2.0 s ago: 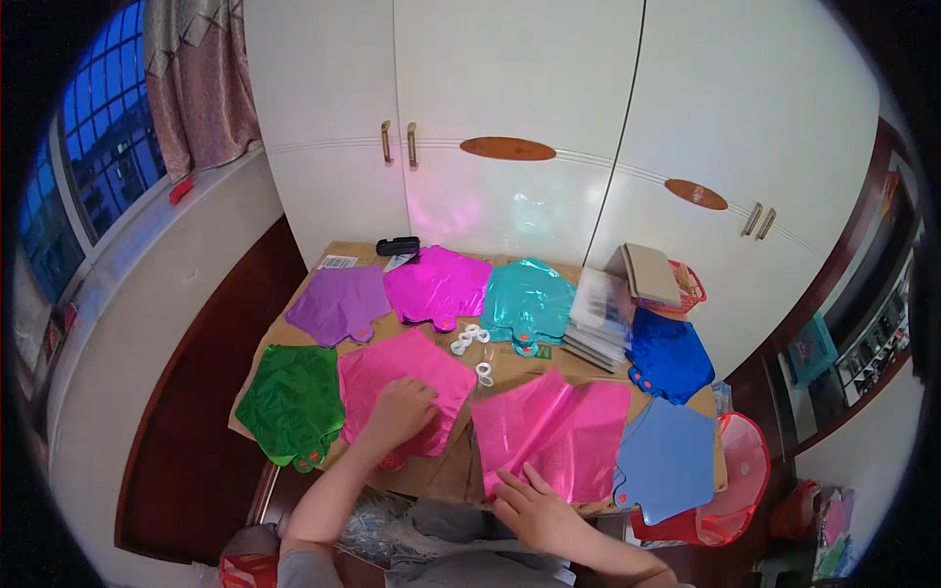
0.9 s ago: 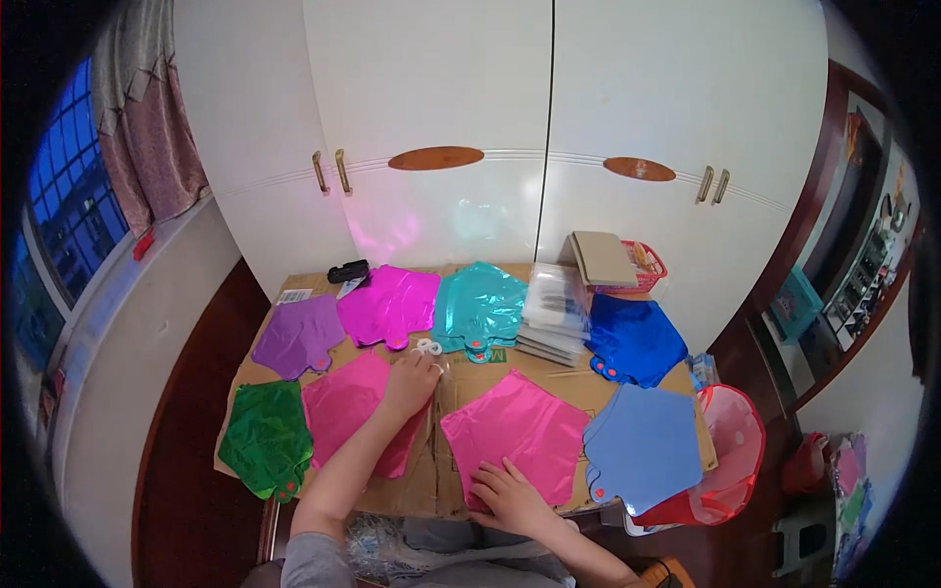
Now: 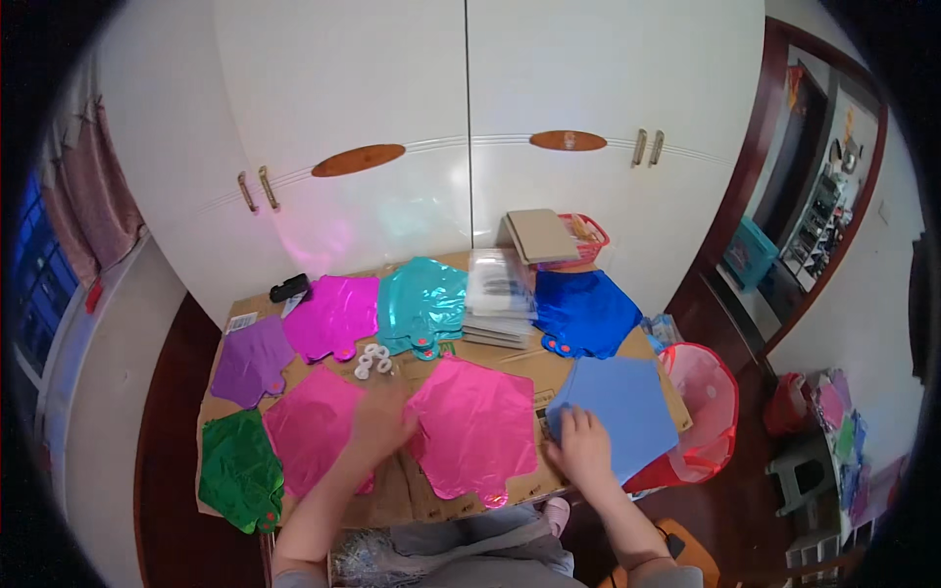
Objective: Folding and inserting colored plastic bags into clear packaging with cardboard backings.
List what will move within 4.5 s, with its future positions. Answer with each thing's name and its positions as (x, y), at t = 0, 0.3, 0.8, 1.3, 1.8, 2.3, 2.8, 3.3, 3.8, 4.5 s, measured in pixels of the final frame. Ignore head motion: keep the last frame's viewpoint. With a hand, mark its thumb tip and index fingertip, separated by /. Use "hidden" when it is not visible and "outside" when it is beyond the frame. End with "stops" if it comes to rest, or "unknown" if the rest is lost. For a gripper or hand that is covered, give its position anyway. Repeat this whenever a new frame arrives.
light blue foil star balloon: (617, 415) (617, 415) (622, 410) (683, 421) (697, 312) (593, 304) (588, 301) (616, 301) (706, 240) (424, 286)
dark blue foil star balloon: (584, 312) (584, 312) (584, 312) (584, 312) (584, 312) (584, 312) (626, 321) (565, 308) (696, 234) (468, 287)
left hand: (417, 415)/(407, 394) (468, 471)/(464, 426) (559, 439)/(567, 424) (579, 436)/(586, 417) (576, 436)/(574, 419) (525, 389)/(524, 374) (535, 338)/(534, 318) (555, 351)/(566, 342) (562, 354)/(569, 342) (356, 343)/(352, 332)
right hand: (550, 441)/(561, 421) (568, 437)/(574, 435) (588, 418)/(591, 422) (729, 417)/(721, 412) (641, 298)/(642, 292) (551, 331)/(555, 328) (557, 324)/(563, 325) (584, 307)/(583, 311) (697, 228)/(701, 222) (403, 336)/(412, 327)

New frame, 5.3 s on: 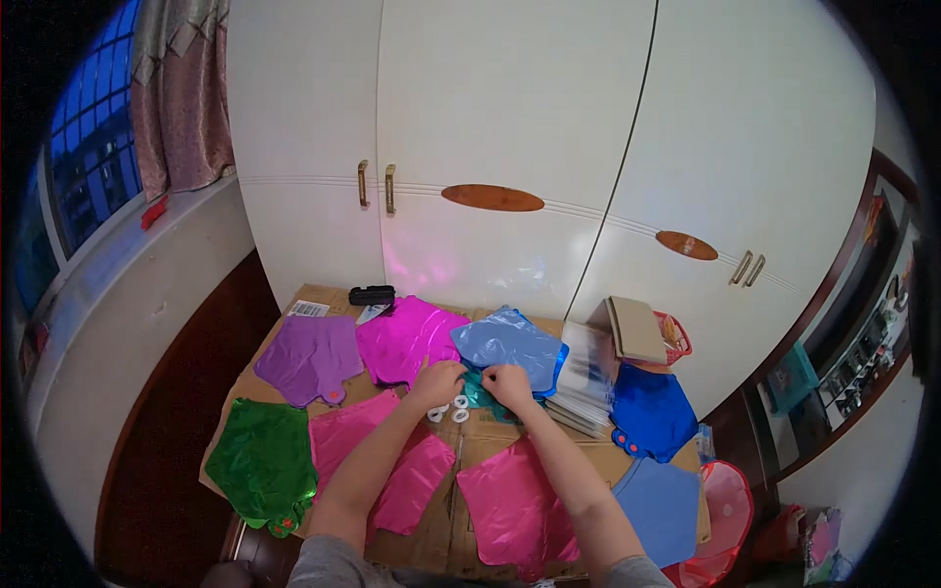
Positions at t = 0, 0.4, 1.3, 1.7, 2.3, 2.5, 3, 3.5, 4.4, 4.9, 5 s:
light blue foil star balloon: (509, 347) (508, 345) hidden hidden (429, 332) (417, 337) (415, 335) (381, 338) (320, 343) stops
dark blue foil star balloon: (559, 363) (560, 361) (546, 285) (600, 231) hidden hidden hidden hidden hidden hidden hidden
teal foil star balloon: (479, 394) (484, 394) (539, 337) (578, 267) (371, 340) (362, 342) (415, 297) (465, 256) hidden hidden hidden
magenta foil star balloon: (409, 340) (409, 340) (409, 340) (409, 340) (401, 355) (398, 361) (391, 375) (456, 306) hidden hidden hidden
purple foil star balloon: (309, 359) (309, 359) (309, 359) (309, 359) (309, 359) (309, 359) (309, 359) (309, 359) (309, 359) (299, 390) (301, 388)
left hand: (461, 381)/(462, 373) (470, 378)/(474, 375) (473, 383)/(480, 374) (473, 382)/(487, 373) (374, 378)/(375, 371) (371, 384)/(373, 373) (380, 374)/(384, 366) (407, 384)/(414, 367) (298, 399)/(296, 388) (284, 398)/(286, 388) (288, 397)/(291, 387)
right hand: (483, 378)/(485, 375) (483, 375)/(490, 373) (581, 302)/(581, 303) (613, 250)/(616, 247) (399, 376)/(405, 373) (391, 383)/(397, 380) (394, 368)/(401, 365) (503, 285)/(505, 287) (315, 394)/(317, 392) (315, 389)/(319, 383) (314, 388)/(320, 380)

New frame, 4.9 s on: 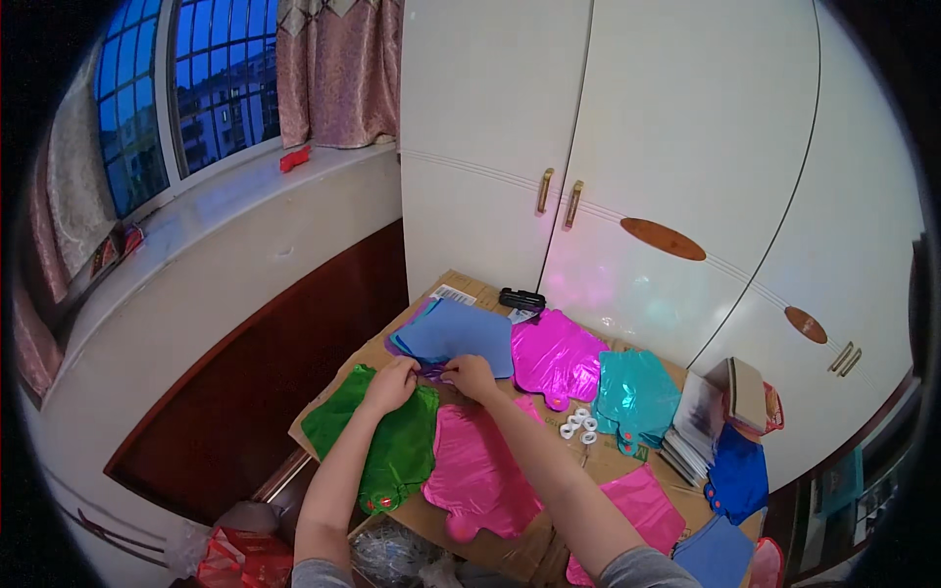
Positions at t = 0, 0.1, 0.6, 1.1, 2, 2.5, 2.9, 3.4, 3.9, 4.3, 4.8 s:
light blue foil star balloon: (457, 337) (458, 335) (452, 346) (443, 362) (388, 425) (401, 392) (507, 463) (638, 528) (618, 530) (591, 552) (607, 570)
teal foil star balloon: hidden hidden hidden hidden (319, 423) (406, 459) (489, 483) (592, 500) (568, 502) (538, 518) (533, 522)
purple foil star balloon: (426, 372) (429, 371) (491, 302) (432, 333) hidden hidden (706, 334) hidden hidden hidden hidden
green foil star balloon: (375, 438) (375, 438) (375, 438) (375, 438) (345, 483) (372, 415) (670, 395) hidden hidden hidden hidden
left hand: (412, 376)/(416, 367) (417, 377)/(422, 367) (426, 382)/(433, 368) (377, 400)/(378, 379) (317, 454)/(321, 450) (362, 462)/(344, 423) (360, 457)/(350, 425) (552, 544)/(559, 521) outside outside outside
right hand: (444, 375)/(448, 370) (443, 374)/(450, 368) (521, 309)/(524, 312) (420, 407)/(420, 401) (355, 472)/(363, 470) (393, 425)/(398, 423) (694, 387)/(700, 378) (589, 584)/(591, 575) (661, 507)/(677, 487) (636, 533)/(648, 511) (641, 506)/(642, 490)

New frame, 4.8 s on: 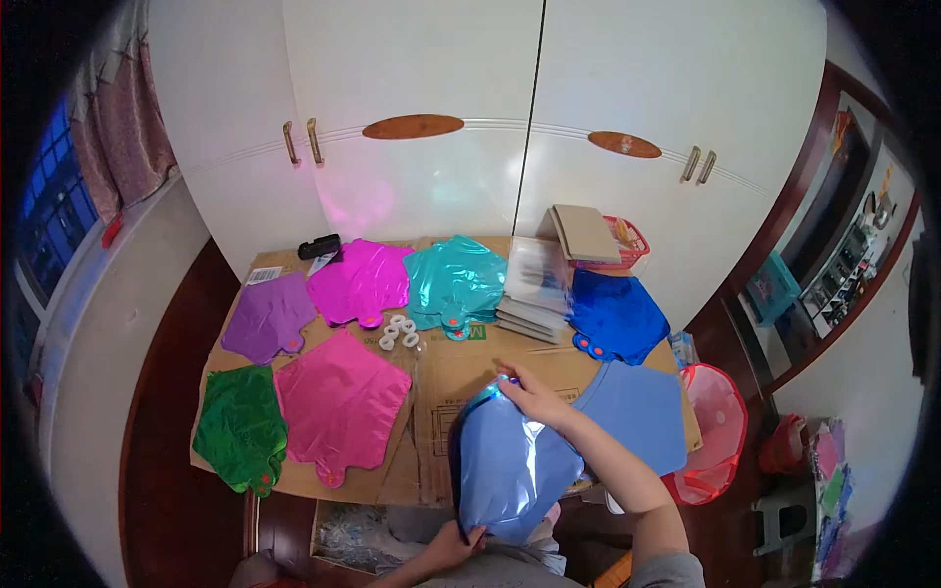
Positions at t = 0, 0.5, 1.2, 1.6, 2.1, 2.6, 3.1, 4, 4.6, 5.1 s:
light blue foil star balloon: (510, 463) (475, 461) stops
left hand: (483, 527)/(481, 540) (469, 522)/(490, 530) (467, 514)/(489, 527) (469, 516)/(489, 524) (480, 517)/(491, 526) (483, 524)/(497, 535) (463, 500)/(501, 520) (477, 512)/(494, 523) stops
right hand: (501, 385)/(499, 369) (471, 369)/(475, 377) (460, 377)/(475, 381) (475, 391)/(490, 396) (472, 381)/(482, 389) (460, 373)/(473, 383) (463, 369)/(474, 371) (481, 389)/(488, 391) (501, 399)/(503, 400) (496, 397)/(500, 398)

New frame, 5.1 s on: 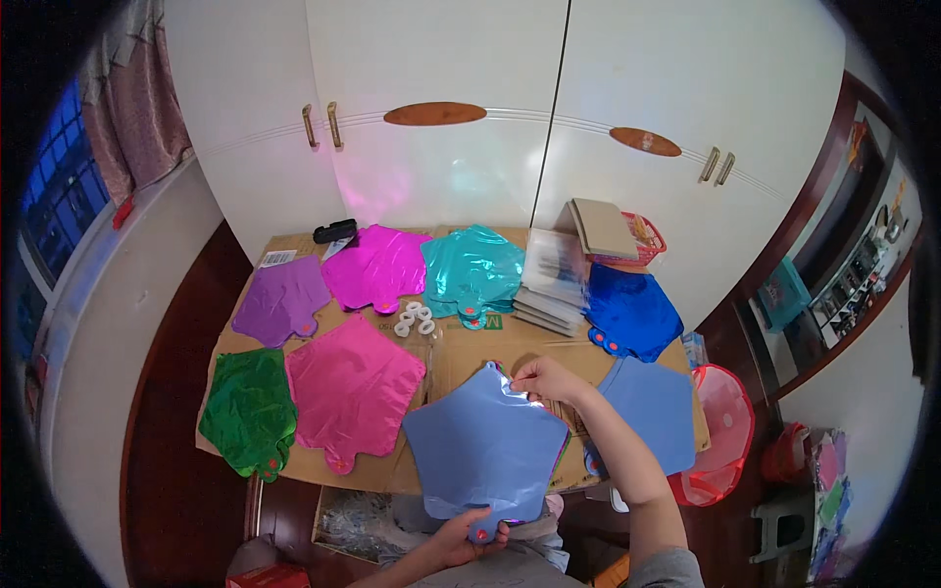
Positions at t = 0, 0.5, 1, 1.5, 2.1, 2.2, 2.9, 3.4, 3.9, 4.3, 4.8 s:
pink foil star balloon: hidden hidden hidden hidden hidden hidden hidden hidden (467, 378) (474, 383) (478, 413)
light blue foil star balloon: (485, 445) (487, 443) (487, 446) (492, 442) (496, 409) (493, 410) (500, 409) (501, 412) (513, 414) stops
left hand: (484, 510)/(501, 520) (493, 511)/(501, 515) (487, 499)/(510, 512) (496, 498)/(508, 508) (498, 461)/(505, 472) (496, 460)/(504, 471) (473, 441)/(483, 432) (452, 402)/(430, 399) (474, 420)/(463, 410) (484, 424)/(474, 415) (473, 421)/(477, 387)
right hand: (511, 388)/(515, 389) (483, 360)/(494, 367) (480, 361)/(489, 359) (488, 363)/(496, 362) (499, 339)/(503, 332) (496, 340)/(500, 331) (490, 391)/(481, 367) (480, 401)/(472, 372) (479, 407)/(480, 379) (493, 391)/(493, 385) (496, 384)/(501, 381)

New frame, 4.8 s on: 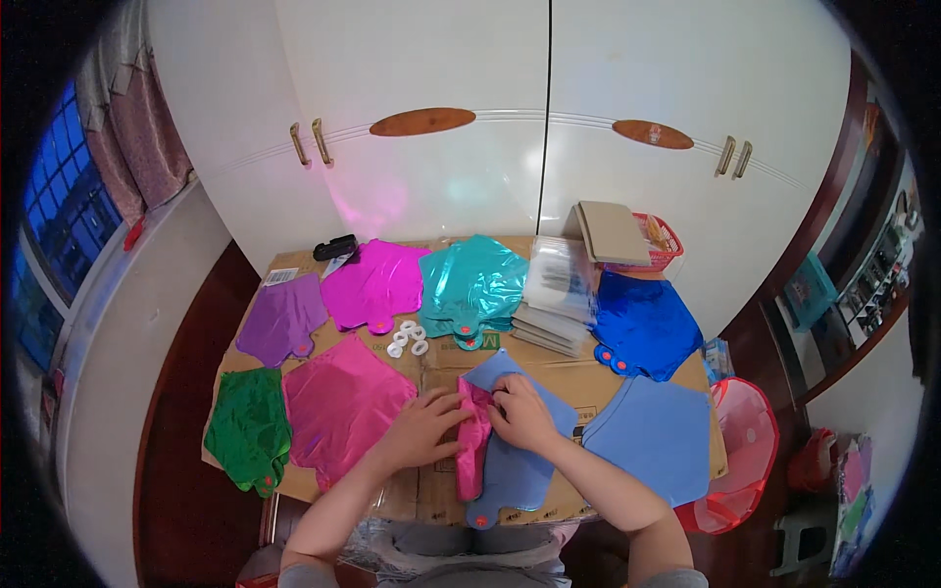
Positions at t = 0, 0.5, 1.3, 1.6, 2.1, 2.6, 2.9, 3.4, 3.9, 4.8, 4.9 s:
pink foil star balloon: (472, 438) (476, 437) (481, 431) (483, 433) (481, 435) (479, 446) (479, 439) (482, 452) (481, 450) (486, 456) (485, 456)
right hand: (492, 407)/(498, 405) (495, 413)/(501, 408) (481, 464)/(481, 442) (480, 468)/(481, 440) (483, 472)/(481, 441) (484, 496)/(481, 447) (485, 496)/(481, 448) (500, 395)/(517, 363) (502, 399)/(516, 371) (543, 416)/(560, 389) (544, 414)/(566, 388)

